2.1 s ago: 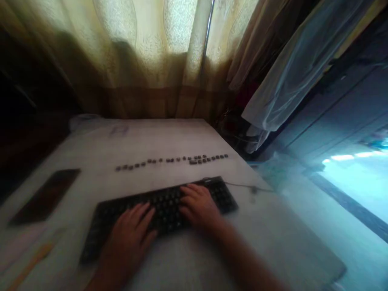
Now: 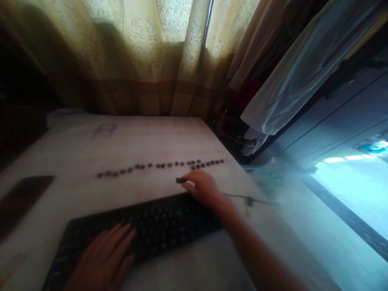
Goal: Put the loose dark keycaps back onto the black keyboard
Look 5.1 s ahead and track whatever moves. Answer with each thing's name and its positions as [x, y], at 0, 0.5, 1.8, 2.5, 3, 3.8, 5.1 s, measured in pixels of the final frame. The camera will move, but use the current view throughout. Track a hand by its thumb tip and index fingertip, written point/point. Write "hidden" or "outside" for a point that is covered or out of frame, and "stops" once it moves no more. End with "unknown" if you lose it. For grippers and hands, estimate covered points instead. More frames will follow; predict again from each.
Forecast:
wide dark keycap: [180, 180] [175, 206] [176, 204] stops
left hand: [132, 259]/[135, 233] [144, 258]/[148, 236] [178, 238]/[175, 214] [146, 221]/[151, 210] [170, 230]/[173, 211] stops
right hand: [183, 184]/[181, 180] [180, 208]/[175, 204] stops

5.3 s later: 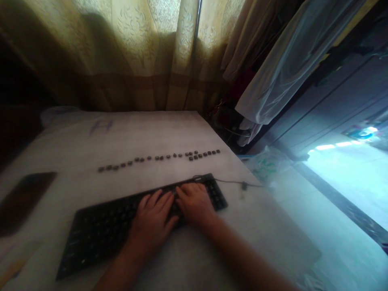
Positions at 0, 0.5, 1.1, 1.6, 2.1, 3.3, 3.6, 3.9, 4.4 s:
wire keycap puller: [244, 186] [244, 186] [244, 186] [244, 186] [244, 186] [217, 178] [152, 180] [118, 192] [118, 192]
left hand: [174, 215]/[175, 197] [173, 215]/[173, 197] [174, 215]/[173, 197] [165, 232]/[166, 208] [137, 247]/[142, 224] [135, 249]/[142, 228] [129, 249]/[137, 231] [127, 250]/[135, 233] [117, 246]/[125, 230]
right hand: [176, 199]/[175, 190] [181, 194]/[178, 188] [219, 181]/[212, 179] [215, 181]/[207, 182] [215, 181]/[208, 183] [222, 183]/[217, 176] [160, 181]/[154, 179] [135, 177]/[129, 174] [216, 172]/[212, 169]

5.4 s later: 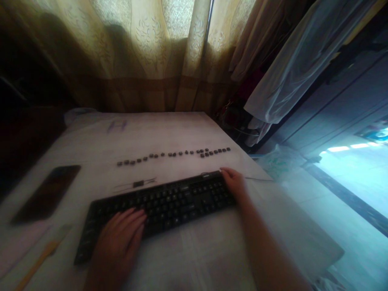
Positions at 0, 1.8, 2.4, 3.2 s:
small dark keycap: [202, 156] [201, 154] [202, 154] [193, 184]
left hand: [142, 231]/[146, 217] [141, 232]/[144, 219] [141, 232]/[145, 218] [134, 231]/[135, 215]
right hand: [222, 171]/[219, 169] [202, 156]/[201, 156] [203, 156]/[201, 155] [195, 186]/[193, 184]

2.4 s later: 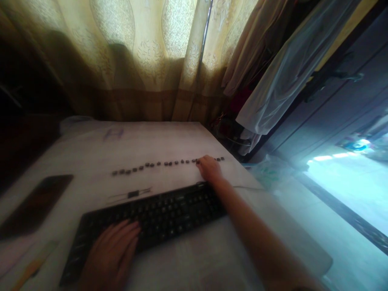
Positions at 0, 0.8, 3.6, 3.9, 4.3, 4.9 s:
small dark keycap: [198, 164] [189, 194] hidden hidden hidden hidden
small dark keycap: [202, 164] [202, 164] [202, 164] [203, 164] [202, 167] [197, 185]
left hand: [136, 246]/[140, 231] [128, 245]/[129, 228] unknown
right hand: [198, 165]/[197, 164] [191, 196]/[189, 194] [205, 164]/[202, 162] [202, 166]/[203, 167] [203, 168]/[202, 168] [197, 187]/[194, 185]

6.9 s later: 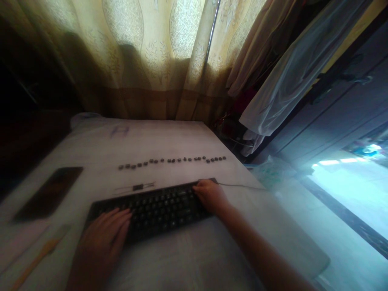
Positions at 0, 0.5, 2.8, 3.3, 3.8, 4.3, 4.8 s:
right hand: [196, 190]/[194, 192] [206, 181]/[201, 181] [218, 179]/[214, 179] stops

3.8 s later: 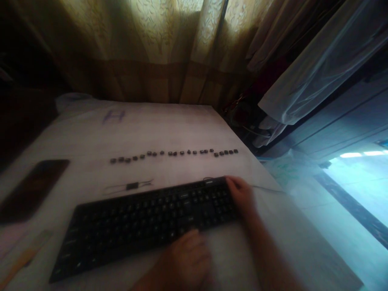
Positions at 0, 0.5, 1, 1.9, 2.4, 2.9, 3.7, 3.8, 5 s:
small dark keycap: [216, 154] [216, 154] [216, 154] [216, 154] [216, 154] [216, 154] [214, 159] [212, 174] [204, 187]
left hand: [213, 275]/[209, 268] [212, 276]/[206, 268] [207, 266]/[208, 262] [191, 237]/[188, 208] [193, 236]/[189, 211] [186, 228]/[190, 216] [186, 230]/[192, 217] [184, 230]/[192, 216] [188, 231]/[192, 215]
right hand: [227, 179]/[223, 178] [227, 178]/[224, 178] [227, 178]/[223, 178] [227, 179]/[223, 178] [227, 180]/[223, 178] [222, 162]/[216, 157] [215, 162]/[211, 159] [214, 176]/[209, 172] [208, 192]/[200, 187]

